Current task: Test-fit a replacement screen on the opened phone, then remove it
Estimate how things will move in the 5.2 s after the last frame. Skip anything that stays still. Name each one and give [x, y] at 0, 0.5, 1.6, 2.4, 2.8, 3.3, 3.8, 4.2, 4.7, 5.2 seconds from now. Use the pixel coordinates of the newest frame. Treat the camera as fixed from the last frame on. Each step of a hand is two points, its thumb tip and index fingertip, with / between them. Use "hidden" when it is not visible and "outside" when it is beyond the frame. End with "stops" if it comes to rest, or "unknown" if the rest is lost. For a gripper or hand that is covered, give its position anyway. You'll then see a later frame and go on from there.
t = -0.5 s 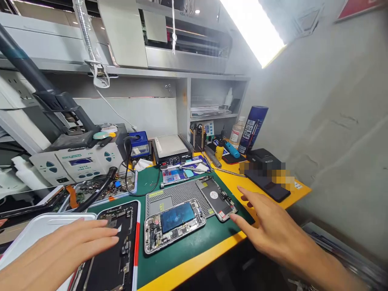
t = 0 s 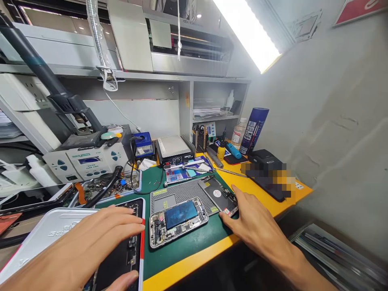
opened phone body with blue battery: [179, 219] [179, 219] [179, 219] [179, 219] [179, 219] [179, 219] [179, 219] [179, 219] [176, 221] [198, 201]
black replacement screen with round sticker: [219, 196] [217, 191] [178, 191] [168, 191] [154, 205] [159, 193] [172, 191] [172, 191] [140, 175] [113, 191]
right hand: [226, 209]/[229, 190] [236, 205]/[237, 181] [202, 196]/[198, 176] [193, 212]/[204, 169] [158, 252]/[186, 206] [208, 177]/[205, 162] [194, 178]/[196, 186] [193, 180]/[192, 185] [188, 236]/[173, 201] [194, 205]/[201, 191]

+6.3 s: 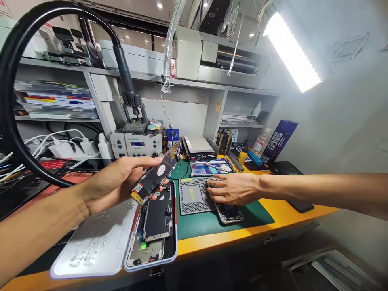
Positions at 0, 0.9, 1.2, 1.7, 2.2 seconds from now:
opened phone body with blue battery: [226, 205] [209, 203] stops
black replacement screen with round sticker: [157, 174] [201, 172] [211, 176] [209, 176] [206, 173]
left hand: [165, 161]/[170, 173] [210, 165]/[208, 177] [217, 172]/[212, 180] [216, 171]/[213, 179] [215, 169]/[211, 176]
right hand: [226, 202]/[215, 202] [227, 207]/[219, 190] [239, 194]/[230, 190] [228, 196]/[218, 193] [222, 195]/[212, 192]

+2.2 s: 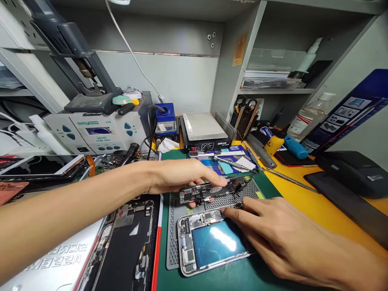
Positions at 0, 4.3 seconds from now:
metal tweezers: [290, 179] [270, 200]
right hand: [245, 227]/[224, 218] [243, 192]/[247, 209]

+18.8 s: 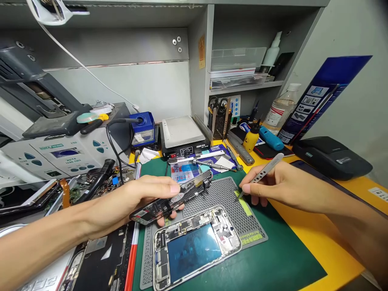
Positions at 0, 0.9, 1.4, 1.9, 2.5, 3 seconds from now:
black replacement screen with round sticker: [173, 199] [176, 198] [178, 200] [185, 209] [199, 216] hidden
metal tweezers: [261, 175] [256, 173] [261, 168] [251, 186] stops
left hand: [184, 187]/[184, 199] [188, 191]/[189, 203] [187, 196]/[191, 198] [195, 204]/[193, 203] [203, 225]/[200, 211] unknown
right hand: [242, 193]/[246, 195] [235, 186]/[235, 190] [240, 174]/[245, 192] [261, 189]/[256, 187] [245, 231]/[225, 225] [246, 231]/[226, 229]

